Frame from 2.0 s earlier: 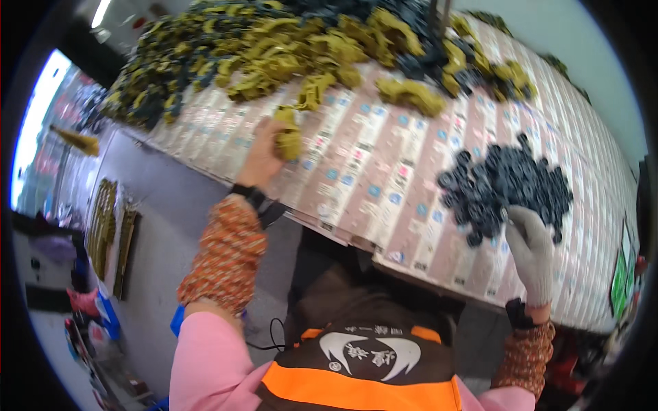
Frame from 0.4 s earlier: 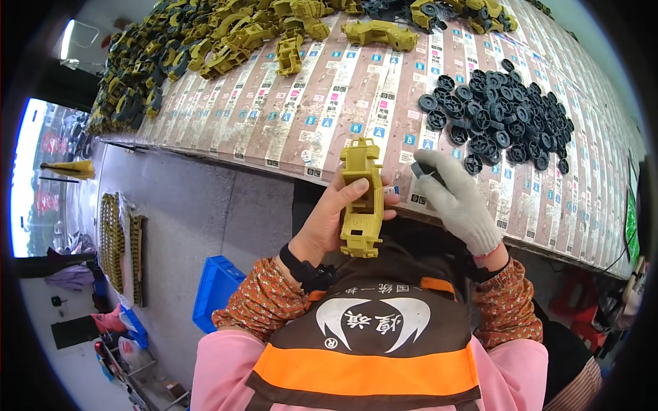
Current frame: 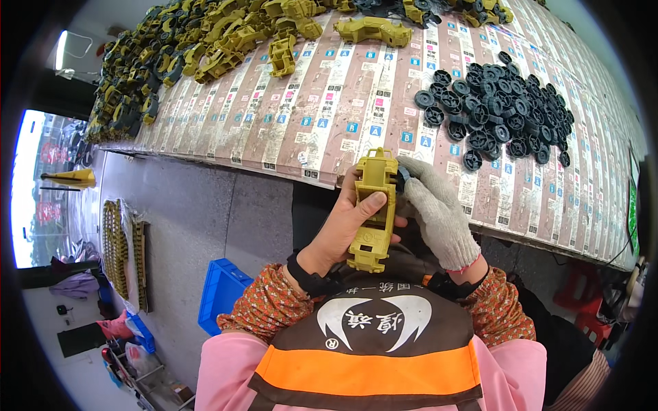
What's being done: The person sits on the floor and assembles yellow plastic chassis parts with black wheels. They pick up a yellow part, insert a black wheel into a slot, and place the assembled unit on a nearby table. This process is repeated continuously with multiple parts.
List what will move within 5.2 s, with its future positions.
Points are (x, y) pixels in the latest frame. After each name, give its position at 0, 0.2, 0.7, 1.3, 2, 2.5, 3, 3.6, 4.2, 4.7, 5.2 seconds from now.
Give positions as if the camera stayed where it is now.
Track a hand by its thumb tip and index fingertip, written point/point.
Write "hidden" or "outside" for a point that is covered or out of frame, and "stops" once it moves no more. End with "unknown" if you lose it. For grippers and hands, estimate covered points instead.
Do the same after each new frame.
yellow plastic chassis: (373, 210) (381, 212) (406, 220) (373, 195) (363, 186) (369, 185) (389, 220) (371, 179) (374, 192) (391, 210) (391, 211)
black plastic wheel: (403, 175) (407, 180) (399, 171) (389, 159) (369, 145) hidden hidden hidden hidden hidden hidden
black plastic wheel: (472, 160) (472, 160) (472, 160) (474, 171) (401, 212) hidden hidden hidden hidden (381, 172) (376, 173)
black plastic wheel: hidden hidden hidden hidden hidden hidden hidden hidden (451, 162) (424, 168) (416, 183)
left hand: (383, 194)/(376, 170) (393, 206)/(376, 167) (420, 225)/(411, 180) (384, 178)/(381, 165) (377, 171)/(360, 152) (387, 188)/(343, 148) (403, 224)/(408, 168) (372, 158)/(382, 146) (383, 175)/(382, 162) (408, 206)/(388, 167) (408, 209)/(381, 167)
right hand: (412, 181)/(399, 165) (412, 193)/(406, 172) (439, 207)/(433, 187) (480, 173)/(480, 157) (407, 224)/(407, 205) (406, 237)/(398, 216) (429, 201)/(431, 164) (475, 171)/(477, 160) (460, 169)/(464, 162) (423, 179)/(429, 173) (420, 203)/(423, 191)

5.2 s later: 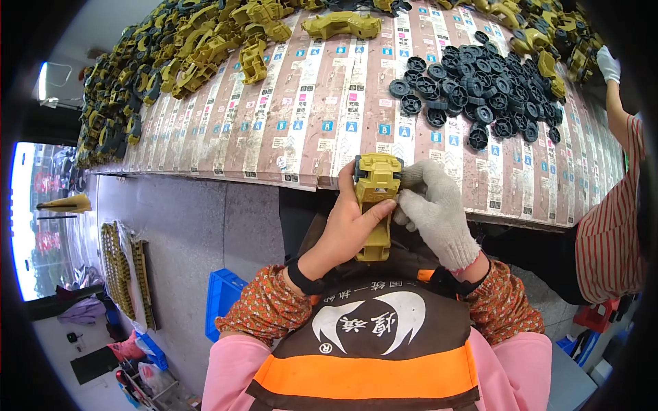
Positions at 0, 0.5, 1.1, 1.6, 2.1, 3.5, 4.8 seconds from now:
yellow plastic chassis: (376, 207) (382, 212) (386, 220) (372, 195) (356, 191) (365, 175) outside
black plastic wheel: (357, 170) (368, 175) (370, 189) (348, 156) hidden (333, 141) hidden
black plastic wheel: (399, 176) (411, 179) (398, 165) (386, 154) (365, 142) hidden hidden
black plastic wheel: (478, 139) (478, 139) (478, 139) (478, 139) (474, 144) (403, 207) hidden
left hand: (393, 203)/(362, 162) (396, 208)/(375, 168) (393, 226)/(373, 175) (384, 188)/(372, 162) (361, 172)/(366, 166) (364, 159)/(361, 146) (228, 133)/(231, 124)
right hand: (405, 196)/(407, 183) (418, 193)/(416, 173) (419, 217)/(412, 183) (488, 139)/(486, 129) (473, 146)/(474, 136) (391, 221)/(396, 178) outside

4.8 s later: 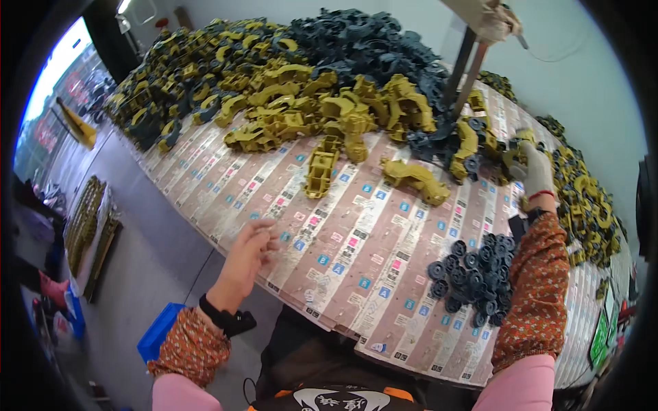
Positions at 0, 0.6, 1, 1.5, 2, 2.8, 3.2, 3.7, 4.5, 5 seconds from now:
yellow plastic chassis: (521, 154) (505, 159) hidden hidden hidden hidden hidden hidden hidden hidden
yellow plastic chassis: (322, 169) (333, 148) (332, 227) (382, 329) (386, 365) (391, 374) (390, 360) (383, 348) (393, 354) (379, 345)
black plastic wheel: hidden hidden hidden (512, 292) (435, 334) (426, 362) (420, 331) (408, 309) (418, 324) (402, 305)
black plastic wheel: hidden hidden hidden hidden hidden hidden hidden (426, 352) (402, 370) (385, 370)
left hand: (268, 233)/(272, 222) (335, 168)/(319, 142) (311, 222)/(335, 212) (386, 320)/(398, 297) (404, 353)/(403, 331) (408, 375)/(408, 339) (410, 347)/(405, 333) (388, 323)/(399, 324) (406, 349)/(398, 315) (382, 319)/(394, 316)
right hand: (525, 140)/(519, 144) (508, 253)/(508, 234) (525, 303)/(525, 296) (506, 300)/(513, 295) (434, 341)/(439, 326) (428, 368)/(427, 355) (490, 301)/(500, 297) (432, 360)/(430, 341) (398, 390)/(407, 362) (455, 320)/(457, 323)

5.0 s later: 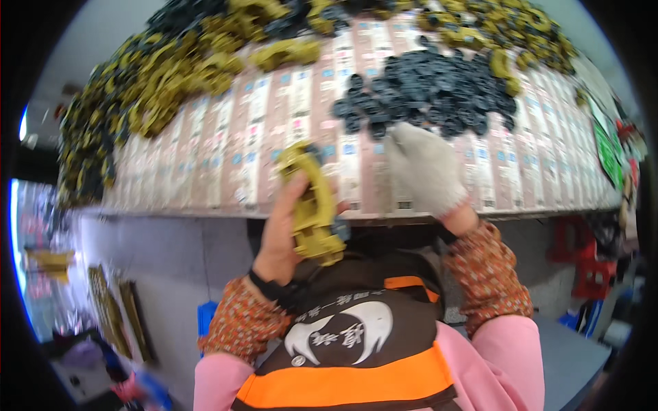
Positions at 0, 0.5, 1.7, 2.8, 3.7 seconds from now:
yellow plastic chassis: (311, 203) (297, 224) (326, 208) (343, 222) (319, 197)
black plastic wheel: (314, 154) (320, 186) hidden (323, 202) hidden
black plastic wheel: (340, 230) (312, 254) hidden hidden hidden
black plastic wheel: hidden (369, 125) (381, 178) (365, 205) hidden
left hand: (297, 174)/(318, 171) (285, 201)/(306, 188) (309, 188)/(340, 189) (355, 221)/(325, 178) (315, 182)/(312, 168)
right hand: (386, 145)/(395, 149) (371, 134)/(379, 125) (387, 183)/(385, 166) (369, 213)/(362, 195) (386, 136)/(384, 122)

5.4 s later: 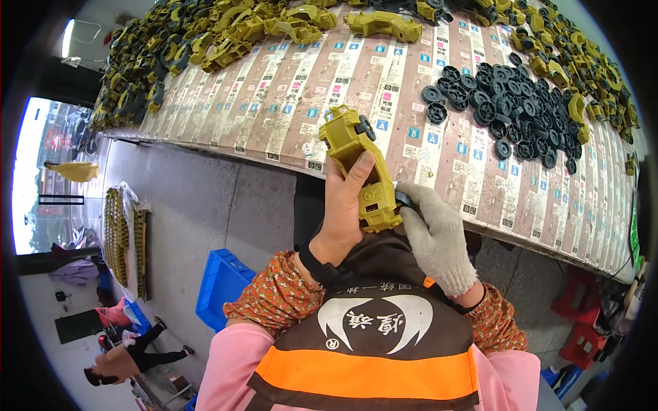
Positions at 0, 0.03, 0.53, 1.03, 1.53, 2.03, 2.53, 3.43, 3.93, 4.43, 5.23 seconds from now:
yellow plastic chassis: (360, 171) (360, 171) (363, 168) (364, 166) (409, 161) (407, 205) (393, 170) (366, 187) (368, 174) (435, 95) (513, 44)
black plastic wheel: (366, 127) (366, 127) (370, 128) (374, 128) hidden hidden hidden (385, 219) (395, 190) hidden hidden
black plastic wheel: (404, 199) (404, 199) (401, 206) (405, 198) hidden hidden hidden (382, 139) hidden hidden hidden
black plastic wheel: hidden hidden hidden hidden hidden hidden hidden (449, 105) (437, 169) (469, 183) (471, 189)
left hand: (369, 154)/(362, 144) (369, 154)/(362, 144) (373, 158)/(366, 145) (377, 158)/(366, 142) (419, 177)/(378, 132) (421, 212)/(421, 176) (362, 157)/(352, 114) (358, 151)/(381, 153) (342, 139)/(371, 141) (426, 59)/(439, 67) outside
right hand: (407, 211)/(404, 188) (407, 212)/(403, 188) (404, 226)/(400, 192) (410, 214)/(407, 187) (419, 216)/(412, 192) (425, 196)/(414, 168) (436, 179)/(417, 169) (440, 108)/(450, 105) (443, 168)/(439, 157) (472, 184)/(470, 173) (474, 193)/(474, 175)

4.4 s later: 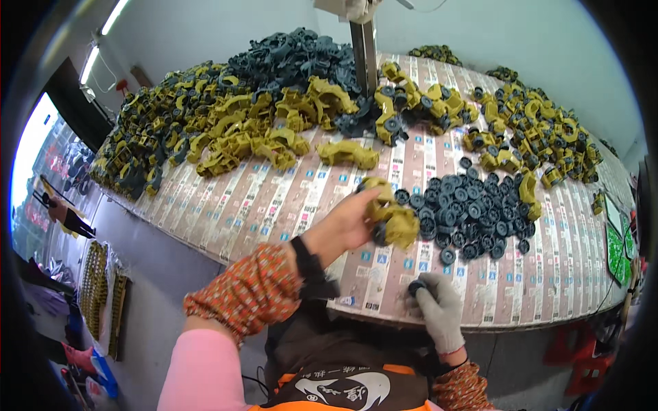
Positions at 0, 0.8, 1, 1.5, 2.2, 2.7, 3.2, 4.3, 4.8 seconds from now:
yellow plastic chassis: (389, 213) (461, 148) stops
yellow plastic chassis: (333, 95) (333, 95) (333, 95) (333, 95) (333, 95) (337, 98) (303, 145) (350, 259) (347, 313)
yellow plastic chassis: (273, 153) (273, 153) (273, 153) (273, 153) (324, 184) stops
yellow plastic chassis: (290, 141) (290, 141) (290, 141) (290, 141) (325, 145) (322, 151) stops
black plastic wheel: (417, 289) (421, 292) (425, 293) (432, 302) (427, 295) (423, 299) (420, 292) (410, 287) (378, 284)
left hand: (378, 185)/(390, 190) (298, 123)/(302, 117) (250, 121)/(245, 114) (259, 126)/(250, 118) (306, 137)/(304, 126) (315, 104)/(313, 83) (288, 164)/(283, 146) (353, 259)/(353, 237) (354, 299)/(359, 291)
right hand: (420, 289)/(419, 280) (424, 296)/(424, 280) (427, 298)/(430, 280) (433, 308)/(436, 291) (428, 302)/(429, 285) (425, 303)/(425, 287) (422, 300)/(425, 287) (413, 292)/(411, 282) (384, 290)/(383, 276)

